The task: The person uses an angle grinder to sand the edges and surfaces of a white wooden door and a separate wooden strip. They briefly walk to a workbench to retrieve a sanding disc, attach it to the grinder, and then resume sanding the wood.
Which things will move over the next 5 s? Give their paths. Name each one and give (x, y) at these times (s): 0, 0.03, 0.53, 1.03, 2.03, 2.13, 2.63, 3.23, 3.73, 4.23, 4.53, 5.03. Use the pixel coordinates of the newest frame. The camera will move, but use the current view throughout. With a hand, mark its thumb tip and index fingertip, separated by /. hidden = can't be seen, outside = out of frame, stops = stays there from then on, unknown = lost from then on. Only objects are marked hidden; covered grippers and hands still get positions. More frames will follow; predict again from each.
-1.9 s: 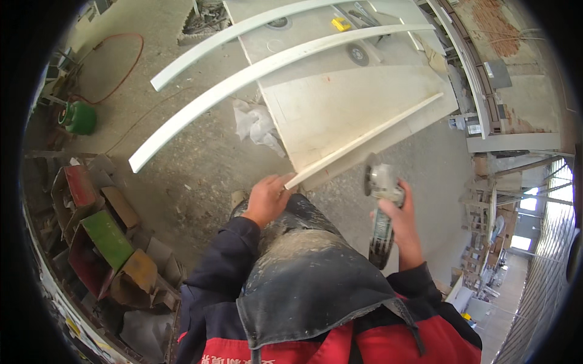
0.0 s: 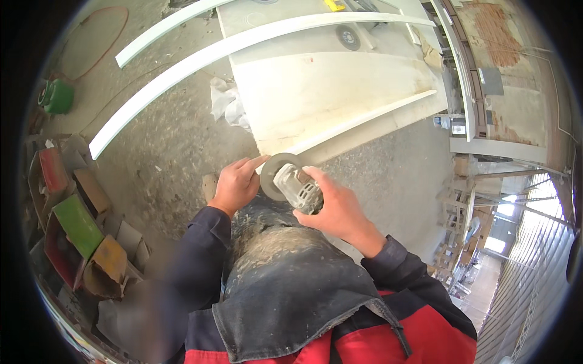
angle grinder: (299, 188) (296, 190) (317, 175) (369, 149) (304, 183) (329, 165) (391, 150) (346, 160) (387, 147) (298, 176) (312, 164) (363, 142)
short white wooden strip: (353, 123) (352, 123) (351, 123) (339, 131) (351, 123) (352, 123) (354, 123) (352, 123) (352, 118) (348, 117) (349, 117) (357, 113)
right hand: (300, 210)/(310, 167) (298, 212)/(307, 169) (312, 197)/(327, 158) (359, 160)/(380, 137) (305, 205)/(315, 163) (325, 188)/(339, 151) (380, 144)/(396, 131) (340, 178)/(355, 146) (375, 150)/(392, 132) (302, 200)/(307, 155) (311, 186)/(320, 145) (355, 155)/(371, 127)

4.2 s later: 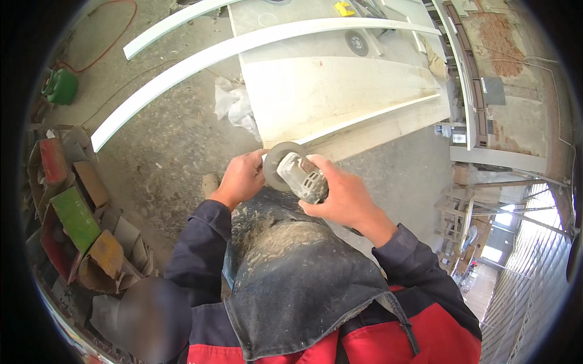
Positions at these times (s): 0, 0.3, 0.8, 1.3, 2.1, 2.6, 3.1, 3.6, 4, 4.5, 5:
angle grinder: (302, 178) (316, 167) (367, 148) (399, 137) (300, 177) (315, 168) (362, 151) (393, 141) (405, 141) (353, 160) (295, 184)
short white wooden strip: (353, 122) (354, 123) (362, 118) (357, 121) (349, 120) (350, 122) (361, 119) (351, 122) (346, 123) (347, 125) (343, 128)
left hand: (269, 167)/(272, 152) (269, 168)/(269, 157) (266, 170)/(266, 161) (262, 172)/(261, 165) (267, 168)/(272, 153) (269, 169)/(271, 157) (268, 170)/(268, 160) (256, 175)/(257, 165) (245, 179)/(245, 169) (254, 172)/(258, 159) (258, 170)/(265, 153)
right hand: (306, 202)/(312, 157) (314, 189)/(326, 148) (358, 160)/(375, 134) (388, 139)/(405, 124) (302, 201)/(310, 156) (313, 191)/(324, 151) (353, 167)/(371, 138) (380, 146)/(397, 129) (393, 133)/(409, 124) (347, 174)/(362, 144) (300, 206)/(307, 165)

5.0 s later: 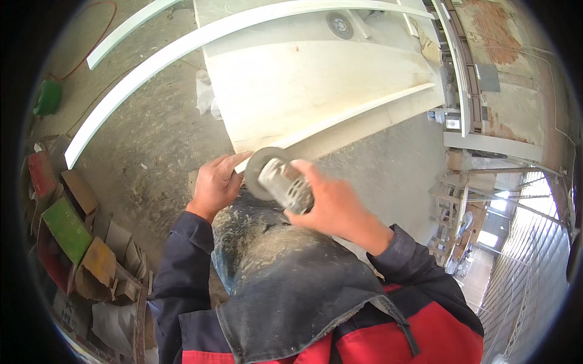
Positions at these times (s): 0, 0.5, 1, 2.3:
angle grinder: (286, 186) (357, 149) (357, 151) (292, 189)
short white wooden strip: (339, 118) (353, 112) stops
right hand: (293, 212)/(299, 163) (344, 164)/(363, 135) (346, 167)/(367, 137) (300, 217)/(308, 165)

